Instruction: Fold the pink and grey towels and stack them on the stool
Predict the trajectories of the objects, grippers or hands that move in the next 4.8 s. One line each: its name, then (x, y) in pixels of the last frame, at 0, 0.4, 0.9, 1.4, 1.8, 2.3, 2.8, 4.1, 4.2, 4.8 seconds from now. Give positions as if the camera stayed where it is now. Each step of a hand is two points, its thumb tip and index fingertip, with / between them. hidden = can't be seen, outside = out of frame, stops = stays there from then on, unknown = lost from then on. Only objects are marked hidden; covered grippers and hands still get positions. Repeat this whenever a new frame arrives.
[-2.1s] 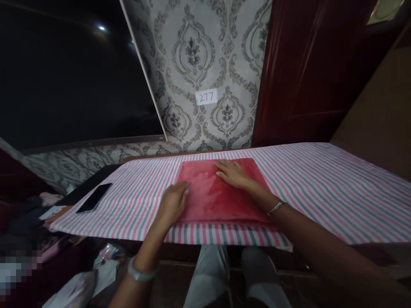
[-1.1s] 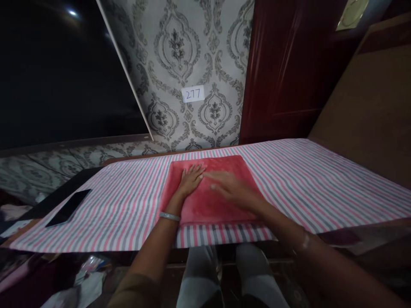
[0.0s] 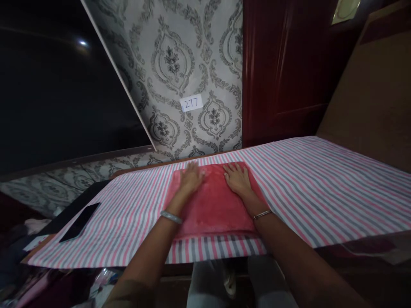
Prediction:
left hand: (202, 173)/(197, 164) (215, 178)/(211, 170) (178, 183)/(176, 177) (203, 181)/(200, 173) stops
right hand: (226, 173)/(224, 167) (226, 174)/(224, 167) (226, 174)/(223, 167) (226, 173)/(224, 167) (206, 178)/(203, 170) (232, 179)/(234, 169) (207, 192)/(209, 177) (212, 175)/(214, 167) (218, 173)/(222, 166) (227, 175)/(229, 165)

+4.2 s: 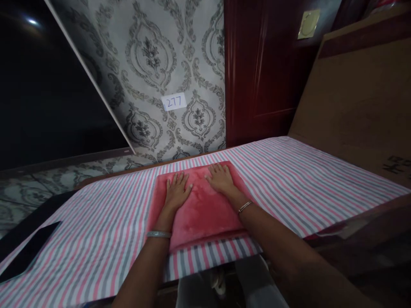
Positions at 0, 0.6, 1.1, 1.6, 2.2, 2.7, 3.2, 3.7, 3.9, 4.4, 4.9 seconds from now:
left hand: (190, 186)/(187, 176) (192, 186)/(189, 176) (207, 193)/(202, 181) (192, 235)/(182, 215) (211, 181)/(208, 170) (177, 185)/(171, 178) (172, 187)/(169, 178) (173, 188)/(170, 179) (173, 188)/(171, 179) (173, 187)/(170, 178) (199, 185)/(196, 175)
right hand: (205, 177)/(209, 168) (215, 178)/(215, 168) (216, 183)/(216, 173) (216, 183)/(216, 173) (216, 185)/(215, 174) (216, 186)/(215, 175) (205, 179)/(205, 170) (193, 182)/(194, 174) (216, 175)/(218, 167) (219, 177)/(219, 166) (219, 184)/(219, 174)

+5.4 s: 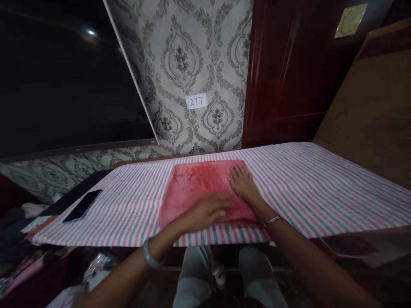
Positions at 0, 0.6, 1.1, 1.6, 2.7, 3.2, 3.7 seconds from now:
left hand: (223, 212)/(231, 200) (205, 186)/(202, 174) (205, 185)/(203, 174) (204, 184)/(201, 173) (202, 183)/(201, 173) (204, 184)/(202, 173) (174, 169)/(171, 174)
right hand: (230, 178)/(231, 168) (212, 170)/(213, 161) (228, 179)/(231, 169) (253, 182)/(252, 188) (246, 178)/(242, 175) (239, 169)/(239, 172) unknown

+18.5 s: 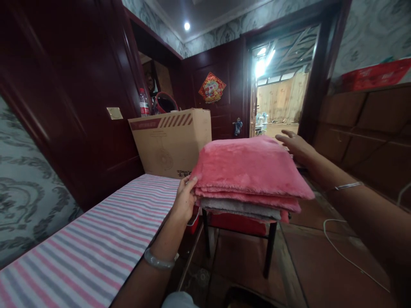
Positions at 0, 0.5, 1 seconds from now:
left hand: (200, 178)/(193, 178) (195, 180)/(190, 180) (181, 196)/(180, 198)

